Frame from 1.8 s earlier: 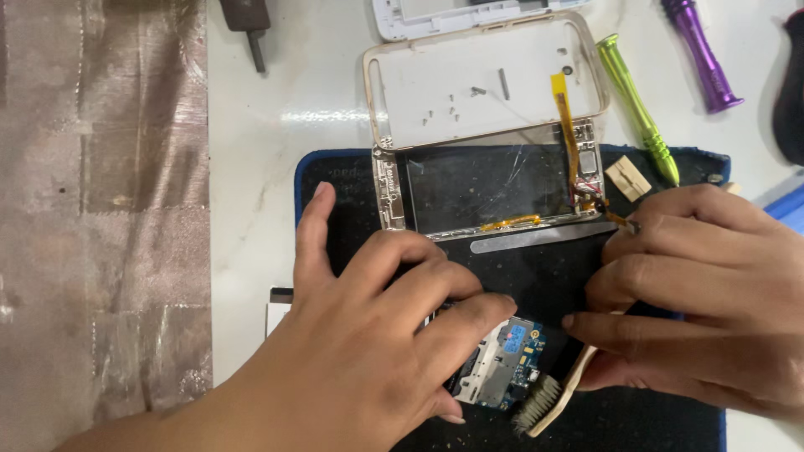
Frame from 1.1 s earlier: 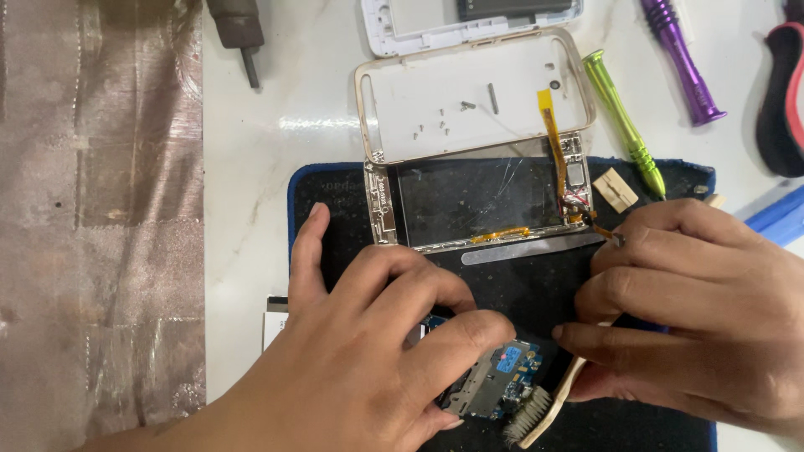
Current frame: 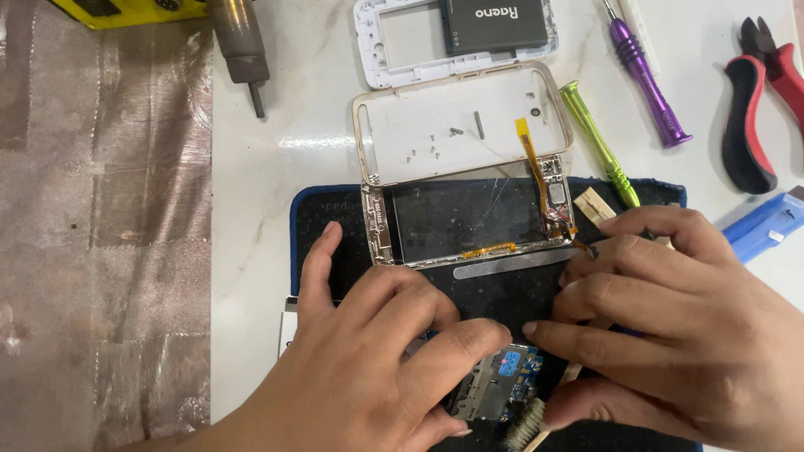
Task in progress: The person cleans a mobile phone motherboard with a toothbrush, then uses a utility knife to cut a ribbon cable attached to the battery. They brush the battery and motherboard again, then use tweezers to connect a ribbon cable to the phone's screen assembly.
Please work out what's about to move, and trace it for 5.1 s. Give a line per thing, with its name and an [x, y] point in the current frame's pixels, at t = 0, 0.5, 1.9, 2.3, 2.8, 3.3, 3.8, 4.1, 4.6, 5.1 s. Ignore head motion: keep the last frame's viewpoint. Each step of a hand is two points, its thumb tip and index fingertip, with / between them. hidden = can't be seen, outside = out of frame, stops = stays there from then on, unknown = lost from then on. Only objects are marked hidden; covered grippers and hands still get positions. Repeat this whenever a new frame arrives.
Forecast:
blue phone motherboard: [498, 382] [501, 381] [516, 365] [521, 359] [524, 360] [524, 358] [527, 357] [519, 367] [473, 404] [476, 385]
flat phone panel with white Raeno label: [290, 324] [295, 320] [453, 343] [454, 343] [456, 343] [458, 343] [448, 350] [449, 358] [370, 245] [350, 270]
left hand: [463, 437]/[496, 344] [475, 440]/[498, 340] [499, 423]/[471, 300] [493, 379]/[465, 331] [497, 383]/[470, 323] [493, 400]/[471, 302] [451, 406]/[468, 265] [427, 394]/[474, 259] [421, 380]/[480, 256] [480, 436]/[507, 321]
right hand: [568, 426]/[541, 337] [544, 413]/[543, 354] [559, 390]/[570, 351] [567, 386]/[581, 347] [570, 388]/[579, 340] [573, 398]/[585, 316] [581, 414]/[543, 302] [589, 422]/[544, 313] [601, 441]/[535, 384] [689, 250]/[667, 217]

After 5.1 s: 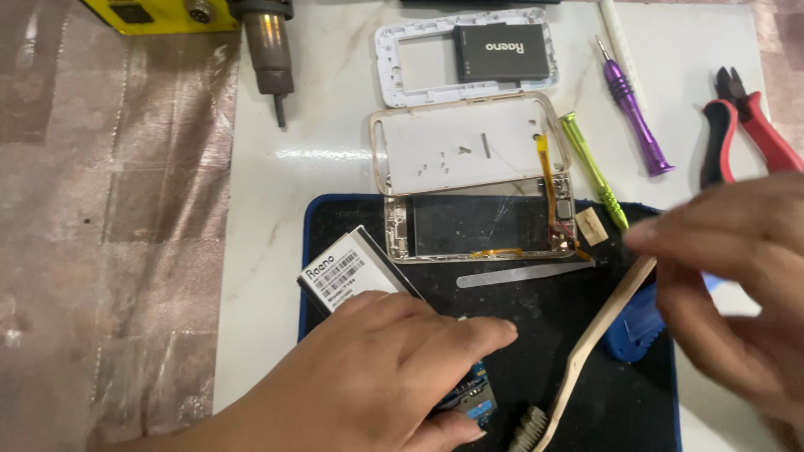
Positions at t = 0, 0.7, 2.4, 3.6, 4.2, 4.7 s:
blue phone motherboard: [470, 397] [469, 403] [509, 380] [549, 389] [551, 391] [545, 392]
flat phone panel with white Raeno label: [349, 279] [361, 280] [384, 274] [395, 283] stops
blue utility knife: [646, 316] [690, 283] hidden [748, 398] [749, 422] [735, 413]
wooden toothbrush: [593, 334] [593, 334] [593, 334] [720, 246] [733, 260] [733, 260]
left hand: [472, 448]/[501, 334] [465, 436]/[500, 362] [502, 418]/[492, 377] [528, 434]/[517, 397] [532, 433]/[500, 424] [522, 446]/[501, 444]
right hand: [670, 274]/[650, 241] [746, 268]/[732, 265] [787, 344]/[797, 310] [728, 424]/[728, 397] outside/[635, 422] [613, 422]/[625, 407]

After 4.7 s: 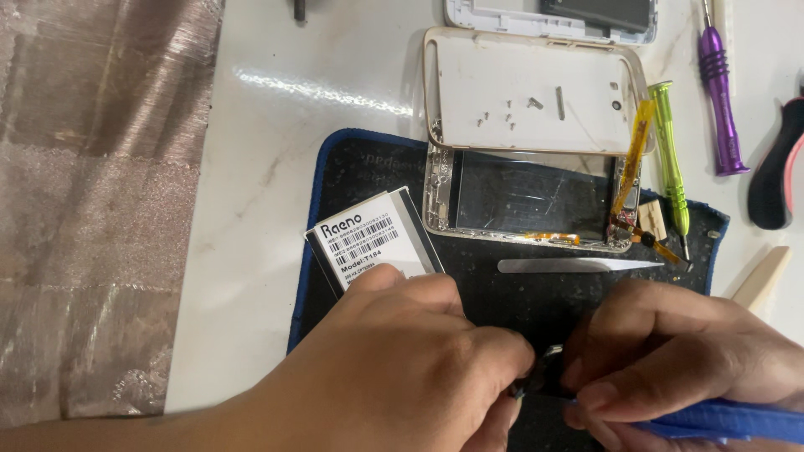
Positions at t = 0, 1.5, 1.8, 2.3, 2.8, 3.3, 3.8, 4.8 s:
blue phone motherboard: [525, 379] [517, 384] [523, 377] [507, 370] [450, 394] [444, 386] [437, 403] [476, 339]
flat phone panel with white Raeno label: [374, 247] [373, 247] [372, 246] [369, 226] [393, 259] [396, 257] [445, 256] [547, 283]
blue utility knife: [710, 421] [710, 418] [706, 415] [753, 345] [622, 416] [613, 421] [589, 421] [545, 360]
left hand: [500, 433]/[477, 428] [497, 424]/[471, 415] [500, 418]/[477, 408] [521, 429]/[514, 323] [340, 308]/[296, 231] [404, 328]/[334, 167] [447, 244]/[468, 187] [482, 387]/[490, 236]
right hand: [590, 416]/[612, 406] [591, 423]/[604, 405] [595, 413]/[612, 386] [667, 381]/[661, 323] [565, 390]/[524, 357] [544, 398]/[504, 357] [542, 389]/[511, 376] [538, 407]/[516, 365]

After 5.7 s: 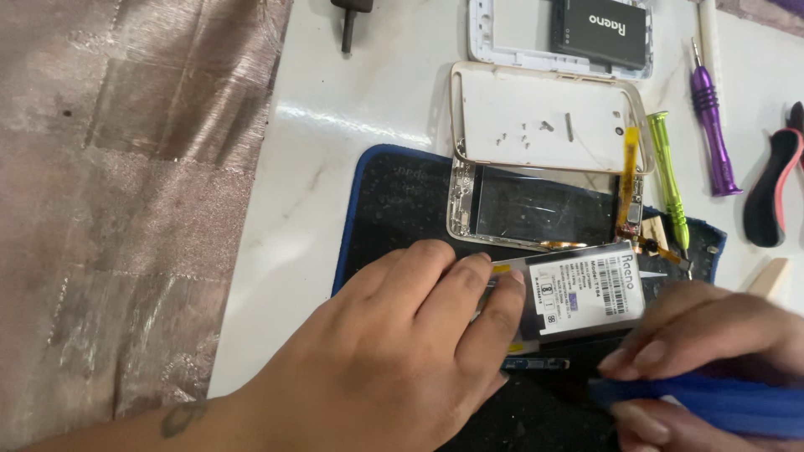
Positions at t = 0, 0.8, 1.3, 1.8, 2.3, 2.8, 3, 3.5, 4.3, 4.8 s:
blue phone motherboard: [521, 363] [497, 355] [487, 356] [490, 361] [491, 363] [490, 362] [493, 363] [492, 362] hidden hidden
flat phone panel with white Raeno label: [568, 294] [547, 295] [543, 296] [547, 298] stops
blue utility knife: [716, 402] [692, 378] [675, 386] [667, 399] [665, 407] stops
left hand: [496, 359]/[506, 281] [477, 378]/[503, 276] [468, 386]/[504, 275] [478, 381]/[501, 275] [483, 380]/[498, 277] [486, 384]/[498, 281] [487, 379]/[498, 279] [494, 379]/[499, 280] stops
right hand: [631, 386]/[652, 344] [579, 385]/[579, 358] [552, 387]/[568, 367] [543, 394]/[573, 377] [539, 392]/[568, 375] [543, 391]/[569, 377] [542, 391]/[569, 377] [546, 388]/[569, 380] [547, 393]/[570, 380] [548, 395]/[570, 381]

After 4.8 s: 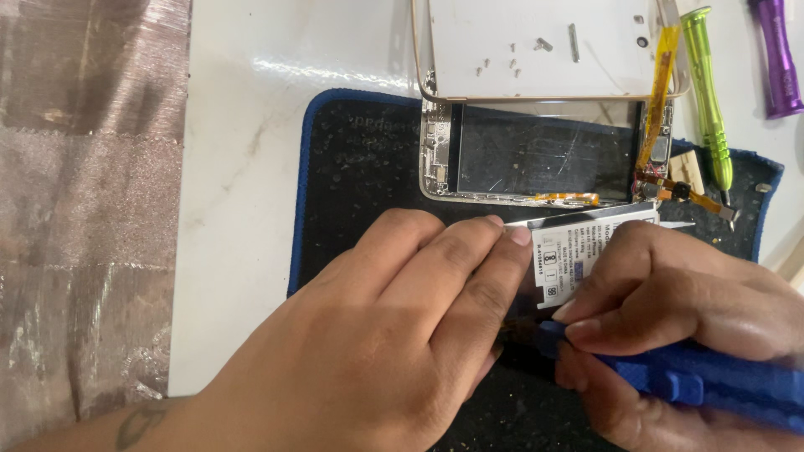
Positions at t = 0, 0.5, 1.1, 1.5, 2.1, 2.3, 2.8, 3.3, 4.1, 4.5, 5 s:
left hand: [500, 349]/[506, 246] [503, 347]/[504, 247] [491, 341]/[505, 241] [484, 338]/[504, 246] [486, 338]/[506, 243] [486, 340]/[504, 244] [503, 349]/[503, 246] [500, 353]/[502, 249] stops

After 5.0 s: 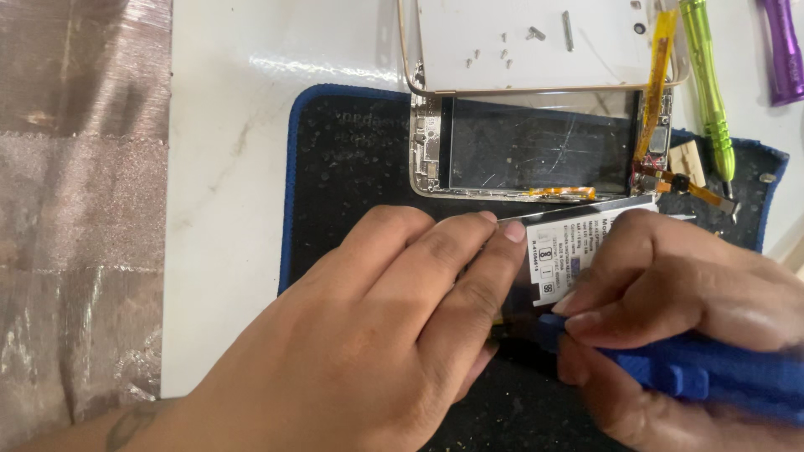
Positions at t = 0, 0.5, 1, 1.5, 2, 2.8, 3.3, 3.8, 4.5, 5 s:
blue phone motherboard: hidden hidden [491, 330] [491, 329] [495, 329] [527, 323] [548, 319] hidden hidden hidden
blue utility knife: [693, 370] [708, 378] [699, 365] [696, 376] [701, 372] [725, 359] [736, 396] [709, 384] [702, 394] [700, 391]
left hand: [495, 354]/[500, 243] [480, 365]/[488, 246] [486, 356]/[496, 241] [485, 357]/[495, 241] [484, 362]/[496, 240] [477, 330]/[500, 273] [482, 357]/[465, 323] [502, 331]/[508, 236] [498, 326]/[474, 276] [507, 335]/[457, 310]
right hand: [569, 363]/[594, 345] [537, 346]/[569, 341] [561, 361]/[596, 354] [555, 359]/[587, 356] [562, 357]/[589, 349] [593, 344]/[590, 317] [619, 375]/[643, 350] [563, 352]/[606, 344] [562, 354]/[573, 340] [582, 360]/[585, 350]

